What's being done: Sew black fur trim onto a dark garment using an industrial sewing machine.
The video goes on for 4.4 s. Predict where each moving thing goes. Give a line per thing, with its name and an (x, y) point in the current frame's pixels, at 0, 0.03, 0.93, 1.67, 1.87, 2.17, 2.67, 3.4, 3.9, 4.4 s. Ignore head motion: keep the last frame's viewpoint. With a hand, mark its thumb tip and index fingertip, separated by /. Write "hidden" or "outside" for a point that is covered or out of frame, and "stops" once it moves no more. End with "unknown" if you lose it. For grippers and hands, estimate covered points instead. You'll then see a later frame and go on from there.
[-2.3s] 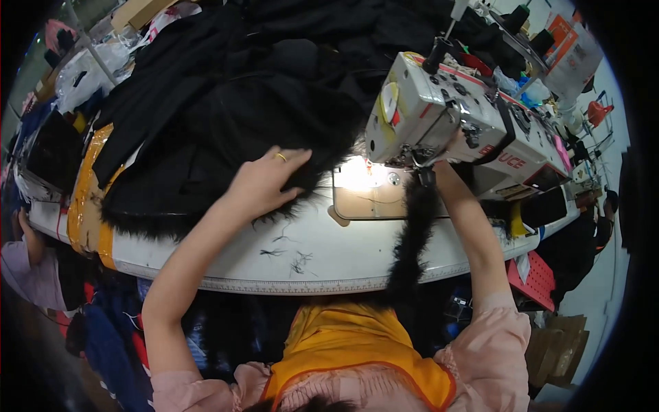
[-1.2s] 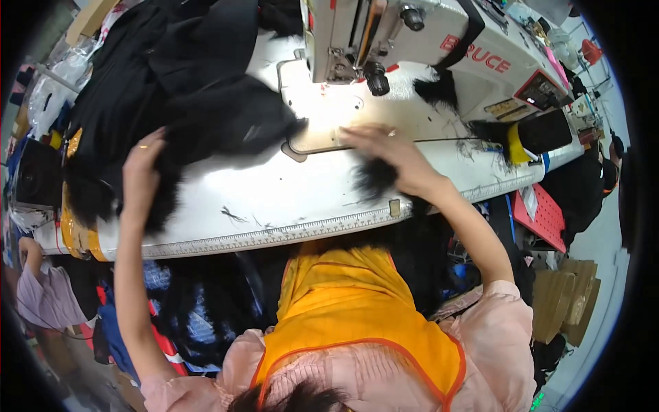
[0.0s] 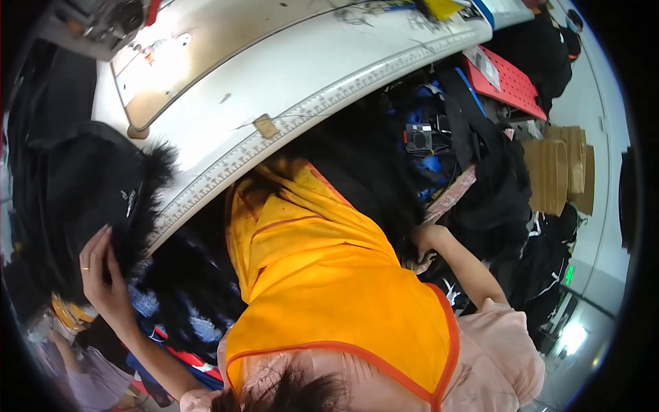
black fur-edged garment: (82, 191) (86, 188) (100, 230) (100, 230) (100, 230) (100, 230) (69, 175) (75, 159) (77, 162) (72, 168)
black fur trim strip: hidden hidden (186, 313) (243, 274) (271, 238) (203, 220) (313, 118) (288, 98) (281, 93) (294, 93)
left hand: (104, 250)/(102, 231) (108, 256)/(106, 237) (213, 292)/(201, 290) (249, 292)/(240, 276) (227, 310)/(220, 292) (118, 336)/(95, 314) (149, 123)/(143, 79) (160, 120)/(157, 92) (161, 117)/(156, 95) (150, 102)/(145, 85)
right hand: (419, 262)/(413, 246) (417, 257)/(410, 242) (347, 163)/(335, 150) (218, 239)/(213, 231) (283, 166)/(271, 159) (350, 65)/(338, 44) (241, 65)/(205, 60) (199, 72)/(173, 71) (198, 81)/(167, 82) (196, 70)/(194, 60)

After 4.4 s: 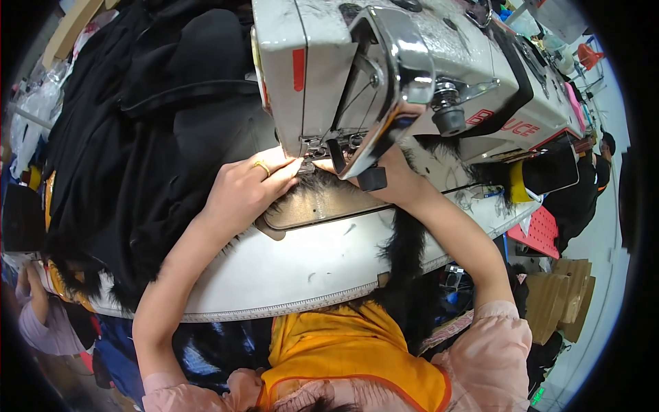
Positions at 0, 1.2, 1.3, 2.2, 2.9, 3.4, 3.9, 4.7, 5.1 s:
black fur-edged garment: (160, 175) (162, 177) (163, 176) (164, 172) (158, 203) (159, 190) (161, 199) (165, 163) (165, 160)
black fur trim strip: (407, 245) (404, 245) (405, 246) (411, 258) (405, 253) (360, 250) (334, 260) (276, 258) (282, 260)
left hand: (288, 184)/(292, 166) (290, 193)/(294, 170) (289, 189)/(293, 168) (271, 222)/(289, 206) (317, 241)/(311, 184) (323, 205)/(313, 182) (313, 189)/(313, 175) (276, 185)/(289, 175) (284, 178)/(301, 164)
right hand: (334, 173)/(337, 163) (348, 176)/(354, 175) (349, 175)/(353, 174) (355, 188)/(333, 181) (343, 186)/(338, 174) (340, 173)/(334, 169) (350, 183)/(331, 164) (347, 171)/(331, 160) (362, 170)/(373, 171)

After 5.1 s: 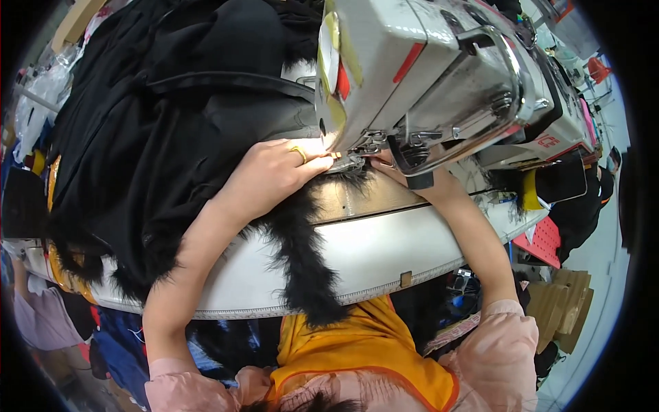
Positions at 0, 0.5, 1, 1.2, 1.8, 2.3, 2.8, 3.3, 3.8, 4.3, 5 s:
black fur-edged garment: (180, 149) (166, 152) (173, 178) (176, 172) (185, 144) (185, 144) (180, 160) (184, 143) (188, 136) (180, 141) (192, 148)
black fur trim strip: (301, 257) (299, 256) (284, 286) (282, 275) (294, 255) (286, 259) (277, 269) (286, 261) (289, 256) (268, 280) (256, 290)
left hand: (309, 174)/(327, 161) (289, 164)/(312, 153) (289, 207)/(307, 187) (290, 199)/(309, 187) (307, 177)/(324, 162) (286, 184)/(306, 166) (294, 198)/(312, 188) (301, 180)/(312, 169) (304, 171)/(320, 158) (286, 171)/(305, 155) (295, 197)/(314, 181)
right hand: (382, 169)/(392, 171) (377, 153)/(384, 146) (370, 186)/(340, 174) (363, 180)/(337, 167) (402, 162)/(396, 161) (395, 161)/(387, 156) (410, 175)/(374, 160) (387, 162)/(389, 163) (393, 155)/(394, 153) (403, 154)/(392, 146) (385, 173)/(353, 153)

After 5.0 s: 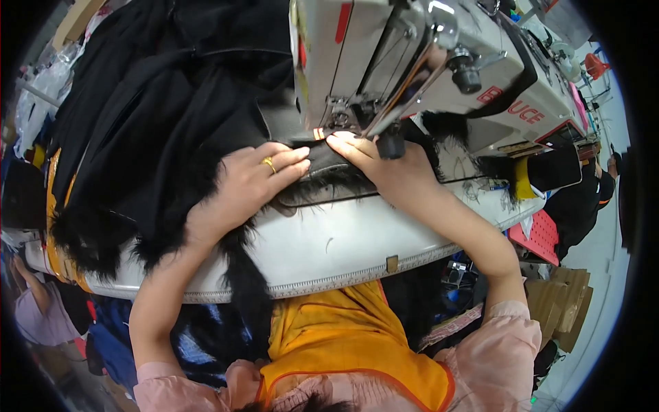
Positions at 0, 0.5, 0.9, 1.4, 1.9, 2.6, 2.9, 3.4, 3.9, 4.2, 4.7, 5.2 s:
black fur-edged garment: (185, 134) (186, 121) (190, 115) (201, 138) (199, 145) (205, 150) (200, 144) (183, 156) (198, 147) (190, 152) (199, 139) (199, 140)
black fur trim strip: (244, 273) (243, 263) (240, 264) (249, 286) (258, 279) (269, 285) (261, 277) (264, 287) (285, 273) (268, 280) stops
left hand: (283, 180)/(301, 164) (291, 163)/(315, 149) (280, 164)/(298, 148) (263, 207)/(279, 185) (251, 204)/(270, 190) (269, 216)/(286, 191) (283, 180)/(294, 164) (271, 209)/(294, 191) (294, 180)/(304, 171) (281, 188)/(286, 181) (284, 181)/(284, 180) (281, 183)/(283, 187)
right hand: (373, 158)/(341, 139) (394, 149)/(397, 154) (372, 147)/(380, 145) (379, 149)/(378, 145) (402, 190)/(367, 175) (379, 194)/(347, 178) (370, 185)/(341, 164) (398, 247)/(377, 225) (476, 124)/(457, 78) (345, 191)/(323, 164) (352, 190)/(315, 164) (351, 191)/(313, 165)

